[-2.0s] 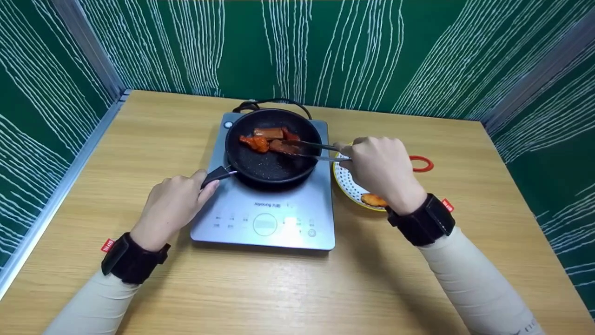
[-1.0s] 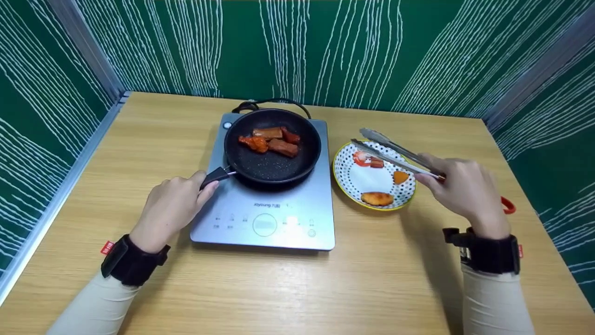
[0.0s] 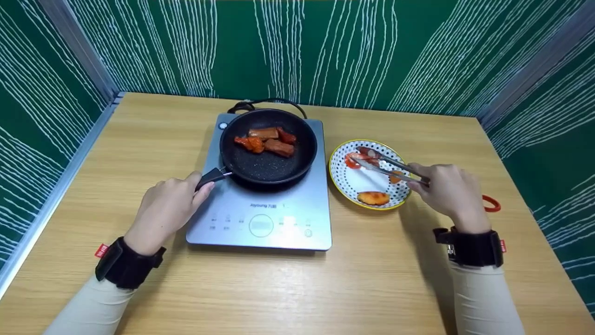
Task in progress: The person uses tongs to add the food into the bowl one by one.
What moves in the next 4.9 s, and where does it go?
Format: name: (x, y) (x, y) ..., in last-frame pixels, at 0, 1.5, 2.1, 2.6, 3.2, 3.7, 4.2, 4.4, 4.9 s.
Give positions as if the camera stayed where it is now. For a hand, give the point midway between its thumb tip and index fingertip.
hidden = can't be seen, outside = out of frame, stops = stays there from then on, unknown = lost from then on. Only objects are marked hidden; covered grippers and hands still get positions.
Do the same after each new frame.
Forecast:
metal tongs with red handle: (416, 176) (419, 181) (420, 181) (426, 179) (403, 165) (351, 164) (319, 166) stops
red and white shrimp: (354, 160) (349, 167) (350, 167) (352, 162) (325, 132) (276, 142) (247, 151) (248, 155) (246, 159)
right hand: (419, 175) (423, 181) (424, 181) (429, 179) (411, 163) (358, 163) (323, 165) stops

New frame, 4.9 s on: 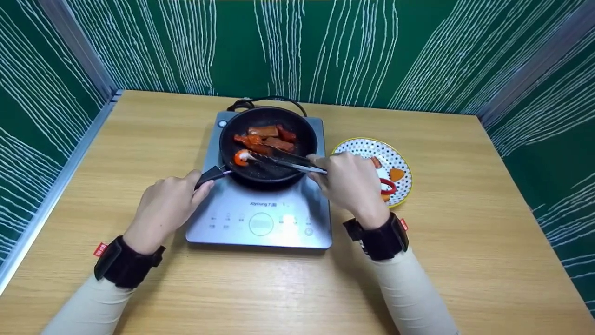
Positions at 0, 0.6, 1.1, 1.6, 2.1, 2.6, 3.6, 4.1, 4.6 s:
metal tongs with red handle: (318, 168) (349, 157) (386, 158) (409, 168) (431, 178) (433, 181) (433, 182) (443, 183) (452, 185)
right hand: (320, 164) (349, 156) (389, 154) (411, 163) (429, 176) (433, 181) (434, 182) (441, 181) (447, 184)

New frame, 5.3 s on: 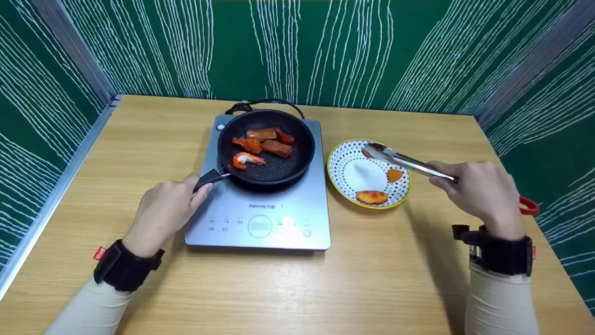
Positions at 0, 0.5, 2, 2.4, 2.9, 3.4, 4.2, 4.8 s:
metal tongs with red handle: (443, 175) (381, 165) (320, 173) (338, 168) (370, 163) (400, 171) (433, 190) (451, 198)
small striped pork belly piece: (369, 153) (304, 141) (255, 168) stops
right hand: (440, 171) (386, 162) (323, 171) (340, 165) (372, 161) (404, 169) (432, 187) (449, 199)

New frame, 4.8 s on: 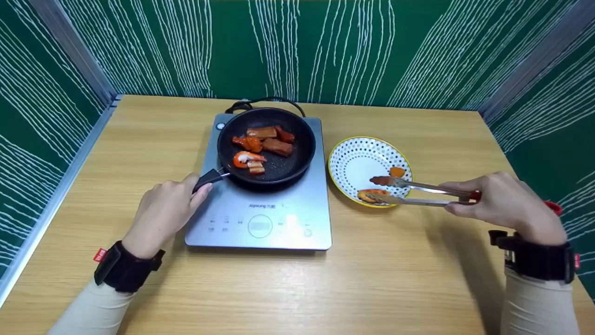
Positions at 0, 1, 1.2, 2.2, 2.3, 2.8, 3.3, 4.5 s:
metal tongs with red handle: (456, 196) (451, 191) (452, 191) (456, 186) (454, 184) (406, 167) (336, 160) (338, 163)
golden chicken wing: (373, 195) (374, 179) (374, 178) (387, 170) (384, 166) (336, 145) (281, 154) (279, 159)
right hand: (453, 197) (447, 190) (448, 190) (454, 183) (452, 180) (406, 164) (343, 162) (343, 164)

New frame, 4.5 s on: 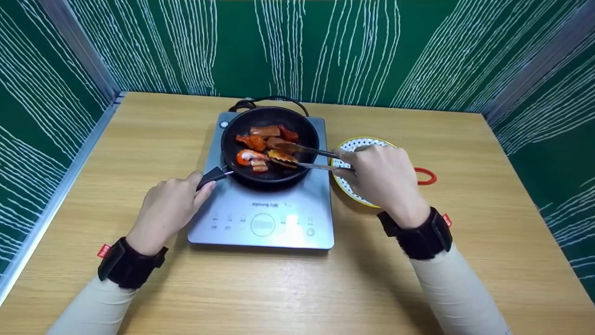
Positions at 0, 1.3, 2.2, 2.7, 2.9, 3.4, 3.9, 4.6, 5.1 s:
metal tongs with red handle: (342, 163) (445, 173) (477, 187) (475, 189) (471, 189) (426, 174) (355, 158) (348, 153) (355, 147)
small orange food chunk: (400, 173) (400, 173) (400, 173) (396, 173) (391, 173) (345, 150) (276, 156) (275, 160) (274, 171)
right hand: (347, 163) (443, 169) (473, 187) (470, 188) (465, 188) (425, 172) (359, 162) (346, 158) (354, 149)

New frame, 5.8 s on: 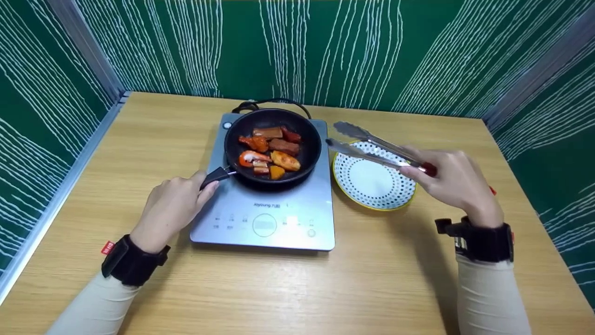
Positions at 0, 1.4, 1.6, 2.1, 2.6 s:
metal tongs with red handle: (405, 162) (402, 180) stops
right hand: (411, 157) (414, 181) stops

